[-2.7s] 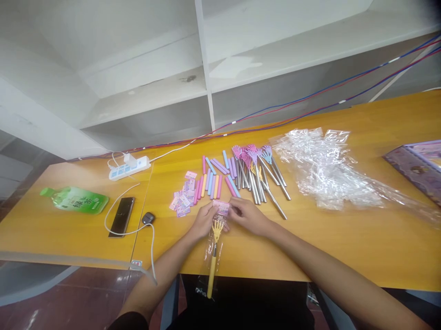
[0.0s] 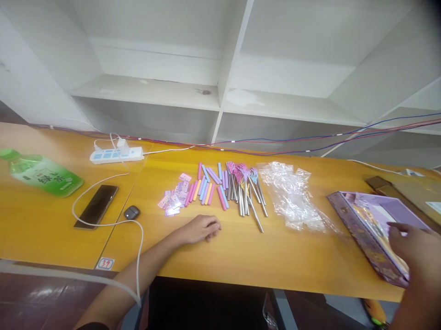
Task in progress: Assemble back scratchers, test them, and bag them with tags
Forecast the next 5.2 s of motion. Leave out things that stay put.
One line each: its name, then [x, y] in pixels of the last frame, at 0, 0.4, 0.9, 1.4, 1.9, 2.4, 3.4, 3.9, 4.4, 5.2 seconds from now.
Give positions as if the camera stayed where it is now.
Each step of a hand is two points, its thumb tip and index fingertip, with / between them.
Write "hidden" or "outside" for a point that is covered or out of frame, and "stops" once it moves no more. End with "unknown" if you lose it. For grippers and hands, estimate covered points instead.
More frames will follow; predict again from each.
purple handle grip: [208, 193] [208, 193] [208, 193] [207, 196] [206, 204] [211, 205] [210, 205] [209, 206] stops
telescopic metal rod with purple claw: hidden hidden [251, 189] [250, 189] [247, 193] [249, 193] [246, 196] [246, 195] [245, 199] [242, 200]
left hand: [220, 225]/[219, 232] [218, 224]/[216, 231] [202, 199]/[206, 194] [207, 205]/[207, 205] [200, 209]/[206, 194] [210, 208]/[213, 205] [206, 207]/[211, 204] [205, 209]/[211, 204] [209, 211]/[213, 208] [208, 212]/[212, 207]
right hand: [384, 215]/[382, 225] [257, 190]/[259, 198] [247, 192]/[248, 198] [247, 192]/[250, 200] [244, 193]/[251, 202] [252, 187]/[247, 192] [242, 192]/[245, 201] [242, 192]/[242, 199] [272, 182]/[261, 186] [261, 185]/[258, 195]

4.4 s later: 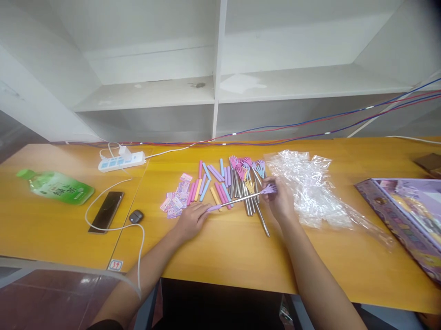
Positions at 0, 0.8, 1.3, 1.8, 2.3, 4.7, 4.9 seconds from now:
purple handle grip: [212, 209] [210, 210] [210, 210] [211, 211] [213, 216] [157, 221] [174, 222]
telescopic metal rod with purple claw: [247, 197] [243, 199] [238, 200] [234, 203] [233, 206] [251, 225] [244, 223]
left hand: [208, 213]/[214, 208] [208, 213]/[212, 207] [207, 213]/[212, 207] [208, 213]/[213, 211] [212, 214]/[215, 223] [158, 219]/[152, 225] [183, 228]/[173, 225]
right hand: [275, 177]/[265, 182] [264, 181]/[261, 192] [255, 184]/[254, 195] [246, 188]/[246, 199] [246, 192]/[243, 201] unknown

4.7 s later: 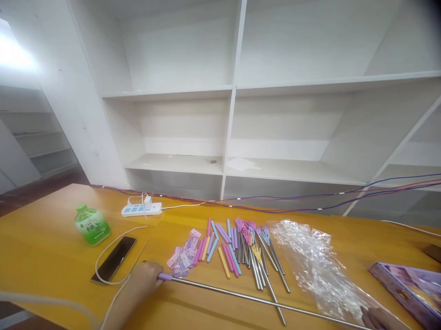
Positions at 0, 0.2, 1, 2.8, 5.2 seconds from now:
purple handle grip: [163, 276] [181, 283] [192, 312] [176, 280] [168, 273]
telescopic metal rod with purple claw: [265, 302] [256, 297] [231, 320] [276, 310] [280, 319]
left hand: [166, 272]/[158, 280] [189, 290]/[179, 286] [215, 318]/[215, 322] [181, 276]/[179, 284] [166, 269]/[169, 276]

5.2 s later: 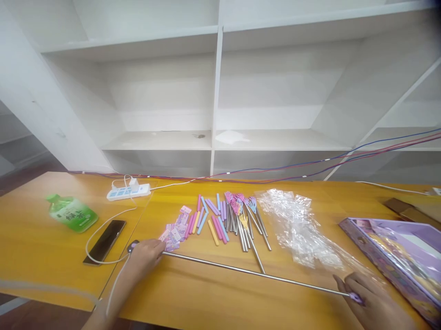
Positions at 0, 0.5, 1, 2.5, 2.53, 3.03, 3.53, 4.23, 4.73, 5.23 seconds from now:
purple handle grip: [158, 251] [153, 254] [180, 257] [208, 243] [209, 243] [208, 241] hidden hidden [225, 237] hidden
telescopic metal rod with purple claw: [260, 274] [262, 277] [256, 262] [227, 236] [228, 235] [226, 233] hidden hidden [250, 223] hidden
clear plastic sleeve bag: hidden hidden hidden [286, 219] [286, 219] [282, 204] [213, 208] [205, 221] [200, 215] [169, 209]
left hand: [156, 248]/[160, 253] [160, 248]/[153, 255] [185, 250]/[182, 257] [210, 245]/[213, 248] [210, 245]/[212, 249] [211, 243]/[214, 240] unknown

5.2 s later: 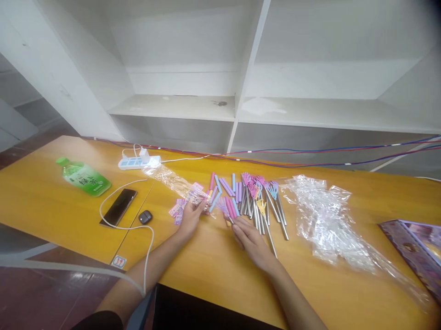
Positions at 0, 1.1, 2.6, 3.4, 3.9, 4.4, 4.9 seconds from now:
purple handle grip: hidden [234, 221] [234, 219] [223, 219] [219, 220] stops
telescopic metal rod with purple claw: hidden [221, 212] [210, 204] [206, 201] [204, 200] [205, 202] [207, 195]
clear plastic sleeve bag: [179, 184] [185, 191] [184, 189] [207, 202] [206, 203] [206, 204] [209, 201]
left hand: [206, 200]/[205, 199] [217, 214]/[215, 208] [206, 201]/[205, 204] [229, 227]/[226, 224] [230, 232]/[227, 228] [216, 212]/[220, 218] [224, 221]/[221, 219]

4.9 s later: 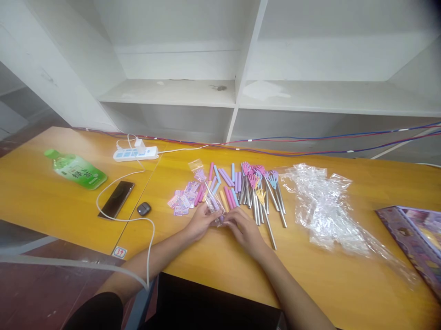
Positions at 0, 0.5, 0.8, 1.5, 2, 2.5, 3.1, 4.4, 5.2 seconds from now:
purple handle grip: [218, 210] [220, 207] [220, 208] [223, 211] [223, 216] [224, 220] [228, 236] [224, 240] [194, 252]
telescopic metal rod with purple claw: [205, 186] [206, 184] [206, 184] [208, 187] [212, 189] [217, 191] [232, 200] [231, 203] [215, 226]
clear plastic sleeve bag: [208, 192] [209, 189] [208, 189] [210, 191] [213, 194] [218, 197] [230, 212] [228, 216] [207, 236]
small pink paper tag: hidden hidden hidden hidden [191, 190] [191, 190] [191, 190] [200, 193] [223, 213]
left hand: [223, 211]/[220, 209] [226, 217]/[226, 209] [229, 224]/[225, 209] [226, 222]/[224, 210] [227, 225]/[225, 212] [228, 231]/[229, 216] [228, 253]/[236, 237] [202, 194]/[202, 197] [226, 217]/[225, 213]
right hand: [227, 221]/[224, 223] [228, 217]/[227, 218] [228, 217]/[229, 217] [227, 220]/[228, 219] [227, 217]/[234, 229] [230, 217]/[234, 230] [229, 213]/[234, 218] [226, 215]/[229, 219] [226, 214]/[227, 215]

